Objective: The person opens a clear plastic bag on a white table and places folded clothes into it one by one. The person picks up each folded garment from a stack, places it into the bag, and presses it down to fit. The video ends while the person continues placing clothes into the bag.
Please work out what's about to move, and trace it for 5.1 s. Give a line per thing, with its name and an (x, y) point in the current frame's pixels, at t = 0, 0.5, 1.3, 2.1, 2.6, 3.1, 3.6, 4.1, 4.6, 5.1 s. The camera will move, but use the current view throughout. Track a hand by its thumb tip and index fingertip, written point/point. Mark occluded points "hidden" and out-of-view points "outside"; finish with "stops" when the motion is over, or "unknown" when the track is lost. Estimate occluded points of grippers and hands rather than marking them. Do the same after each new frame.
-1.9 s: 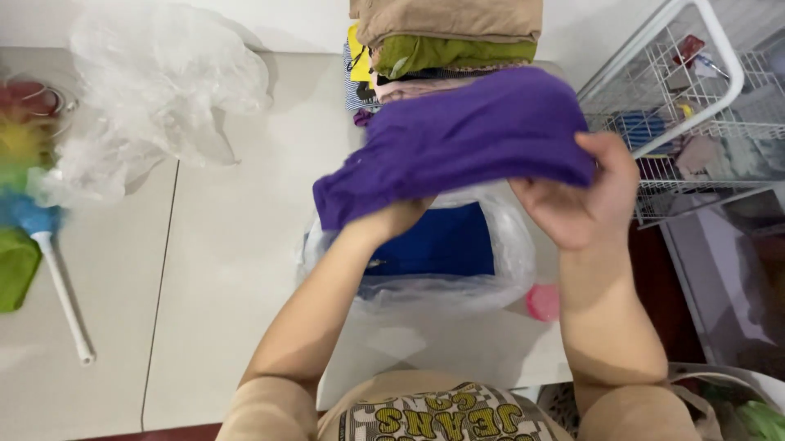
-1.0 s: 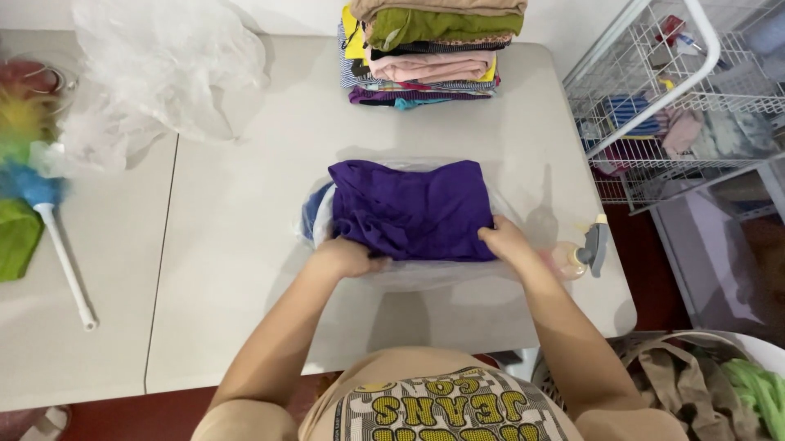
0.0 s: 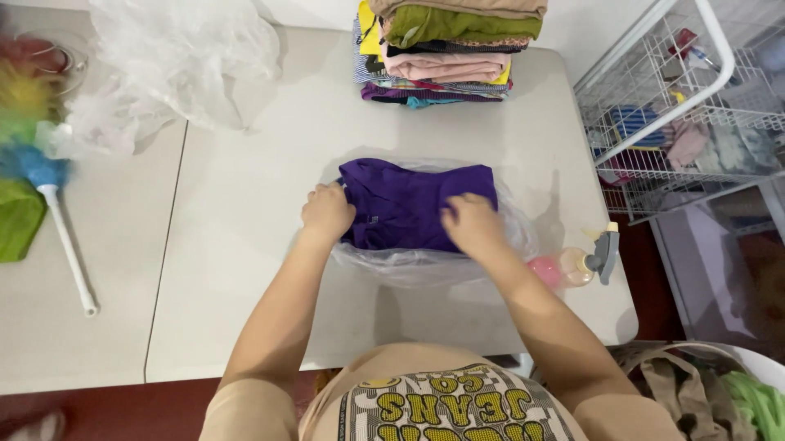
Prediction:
folded purple shirt: (417, 206) (435, 205) (438, 206) (440, 209) (426, 214) (423, 219) (417, 214) (430, 230) stops
clear plastic bag holding clothes: (423, 254) (431, 249) (425, 246) (429, 236) (425, 242) (424, 247) (423, 248) (423, 247) (424, 245) (440, 233)
left hand: (346, 207)/(334, 196) (346, 170)/(345, 173) (413, 215)/(412, 177) (404, 247)/(394, 197) (377, 204)/(351, 195) (364, 216)/(350, 195) (367, 231)/(351, 226) (346, 244)/(344, 245) (379, 207)/(370, 185) (407, 192)/(403, 194)
right hand: (447, 215)/(451, 204) (382, 227)/(375, 181) (484, 180)/(493, 161) (526, 170)/(538, 146) (473, 194)/(493, 190) (477, 207)/(483, 186) (446, 225)/(455, 191) (476, 275)/(482, 257) (457, 204)/(466, 197) (560, 30)/(568, 25)

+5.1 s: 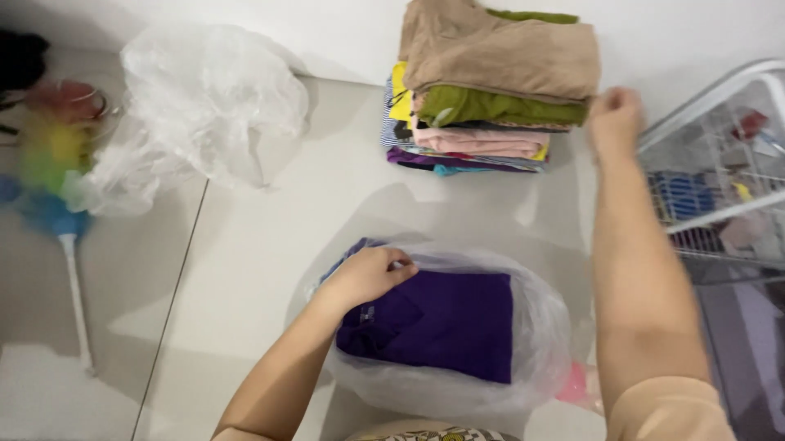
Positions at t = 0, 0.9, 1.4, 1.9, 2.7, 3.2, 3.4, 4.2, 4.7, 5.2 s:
folded tan shirt: (500, 55) (514, 55) (492, 95) (432, 271) (416, 290) (411, 301) (411, 301) (418, 296) (423, 307) (417, 311)
clear plastic bag holding clothes: (442, 337) (444, 338) (431, 382) (431, 382) (431, 382) (415, 357) (423, 351) (424, 326) stops
left hand: (413, 270)/(409, 267) (427, 263)/(425, 265) (500, 210)/(491, 161) (418, 299)/(411, 256) (358, 349)/(333, 317) (305, 299)/(299, 280) (323, 297)/(311, 285) (332, 239)/(328, 240) (328, 240)/(325, 233) (394, 296)/(388, 260)
right hand: (598, 100)/(607, 95) (623, 48)/(609, 43) (642, 12)/outside (567, 305)/(552, 264) (500, 319)/(531, 291) (468, 299)/(484, 284) (374, 336)/(367, 317) (347, 308)/(339, 269) (342, 302)/(343, 272) (424, 276)/(427, 253)

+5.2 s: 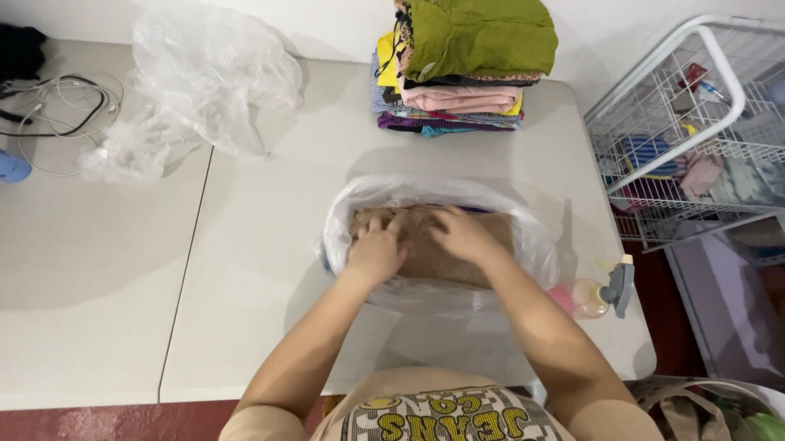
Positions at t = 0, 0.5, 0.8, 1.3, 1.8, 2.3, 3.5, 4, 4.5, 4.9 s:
folded olive green shirt: (480, 37) (480, 37) (480, 37) (480, 37) (480, 37) (480, 37) (480, 37) (486, 57) (482, 43) (462, 49)
clear plastic bag holding clothes: (438, 272) (437, 269) (434, 267) (431, 267) (432, 266) (430, 264) (443, 287) stops
left hand: (406, 246)/(397, 216) (380, 233)/(368, 211) (379, 230)/(367, 212) (380, 232)/(369, 211) (386, 234)/(369, 216) (384, 222)/(376, 188) (404, 205)/(391, 187) (406, 185)/(397, 166) (431, 183)/(424, 157) (480, 170)/(470, 122)
right hand: (430, 230)/(431, 211) (490, 227)/(503, 223) (499, 219)/(501, 215) (491, 222)/(504, 203) (495, 223)/(506, 211) (473, 228)/(475, 189) (547, 108)/(553, 95) (580, 50)/(583, 52) (568, 21)/(559, 20) (518, 29)/(506, 7)

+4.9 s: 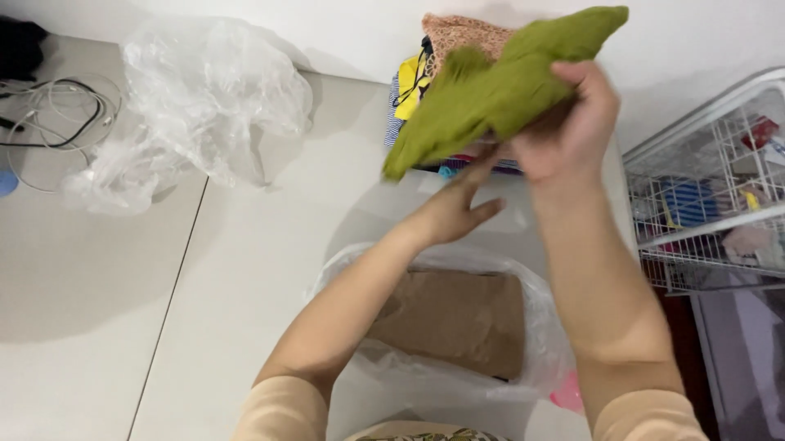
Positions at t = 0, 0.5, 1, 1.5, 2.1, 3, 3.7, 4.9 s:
folded olive green shirt: (497, 93) (455, 215) (437, 285) (439, 284) (439, 272) (429, 271) (441, 272) (438, 271)
clear plastic bag holding clothes: (444, 337) (444, 337) (444, 337) (444, 337) (433, 345) (434, 317) (436, 310) (439, 303)
left hand: (498, 206)/(494, 152) (452, 251)/(443, 208) (452, 320)/(435, 291) (418, 350)/(386, 336) (375, 362)/(379, 320) (356, 241)/(345, 213) (360, 210)/(355, 197) (363, 246)/(372, 222)
right hand: (564, 69)/(553, 38) (580, 232)/(562, 201) (527, 303)/(520, 269) (504, 302)/(524, 270) (491, 326)/(509, 312) (426, 256)/(426, 236) (374, 260)/(373, 229) (484, 239)/(500, 234)

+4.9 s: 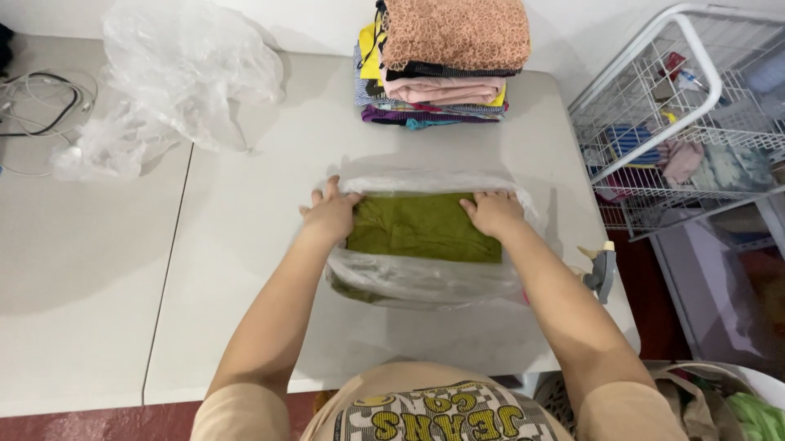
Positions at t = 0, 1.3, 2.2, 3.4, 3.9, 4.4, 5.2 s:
folded olive green shirt: (424, 227) (429, 232) (436, 241) stops
folded peach lace garment: (455, 33) (455, 33) (455, 33) (455, 33) (474, 21) outside (429, 192)
left hand: (352, 218)/(357, 196) (356, 243)/(348, 202) (339, 201)/(361, 184) (414, 164)/(406, 147) (442, 144)/(437, 118) (468, 137)/(470, 94) (433, 189)/(424, 168)
right hand: (463, 198)/(478, 194) (392, 264)/(383, 267) (477, 196)/(473, 200) (550, 74)/(559, 68) (546, 50)/(553, 48) outside (534, 220)/(536, 218)

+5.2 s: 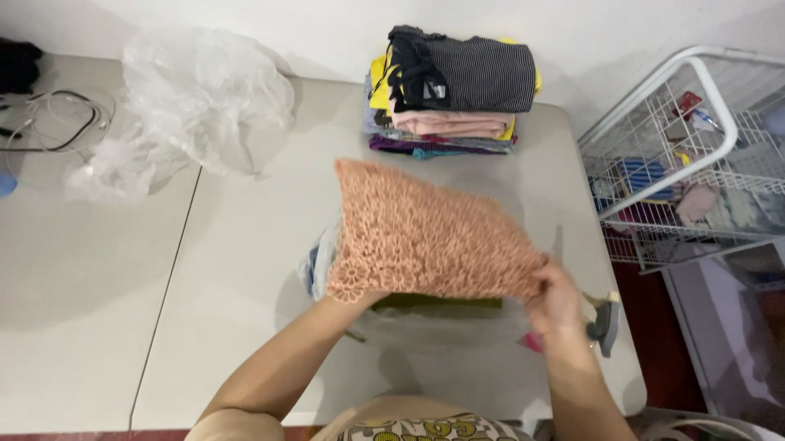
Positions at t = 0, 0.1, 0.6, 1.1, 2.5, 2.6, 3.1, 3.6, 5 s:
folded peach lace garment: (429, 241) (425, 252) (422, 259) (423, 262) (428, 270) (425, 269) (431, 257) (430, 267) (425, 273)
clear plastic bag holding clothes: (429, 326) (429, 326) (429, 326) (421, 323) (422, 312) (422, 312) (428, 301) stops
left hand: (435, 233)/(427, 209) (427, 250)/(420, 223) (384, 332)/(369, 303) (371, 305)/(370, 293) (387, 230)/(388, 208) (406, 250)/(402, 220) (396, 250)/(373, 220) (405, 320)/(426, 256) (399, 323)/(370, 319)
right hand: (537, 270)/(539, 267) (518, 283)/(520, 279) (494, 292)/(508, 276) (478, 286)/(487, 272) (400, 219)/(419, 217) (414, 218)/(427, 215) (467, 222)/(475, 216) (479, 256)/(499, 251) (499, 332)/(512, 331)

